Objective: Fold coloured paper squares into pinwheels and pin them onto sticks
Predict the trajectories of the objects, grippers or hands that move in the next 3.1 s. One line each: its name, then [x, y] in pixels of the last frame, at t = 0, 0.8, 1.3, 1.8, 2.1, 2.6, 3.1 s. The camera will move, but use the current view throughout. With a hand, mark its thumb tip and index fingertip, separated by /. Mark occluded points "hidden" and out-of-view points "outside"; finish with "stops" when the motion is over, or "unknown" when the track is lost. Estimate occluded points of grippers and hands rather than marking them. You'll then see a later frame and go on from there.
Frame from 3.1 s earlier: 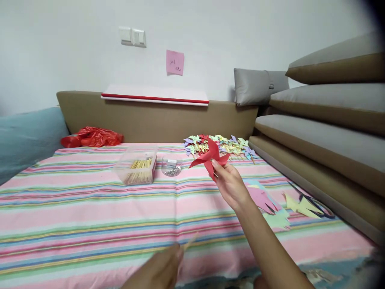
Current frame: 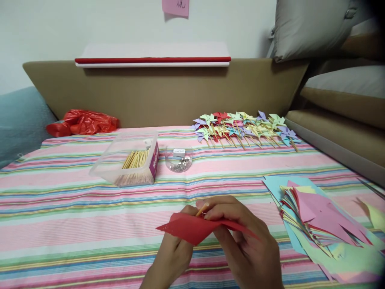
red paper pinwheel: [202, 227] [207, 217] [207, 210] [206, 207] [205, 209] [180, 181] [178, 172]
thin wooden stick: [201, 211] [205, 210] [207, 206] hidden hidden hidden [180, 191]
left hand: [199, 219]/[206, 229] [192, 219]/[206, 220] [193, 219]/[205, 219] [197, 220]/[208, 213] [197, 222]/[205, 225] [181, 196]/[181, 214] [184, 194]/[192, 200]
right hand: [212, 222]/[205, 218] [214, 214]/[209, 214] [212, 209]/[213, 198] [211, 207]/[212, 196] [209, 209]/[209, 197] [200, 213]/[190, 226] [185, 224]/[180, 234]

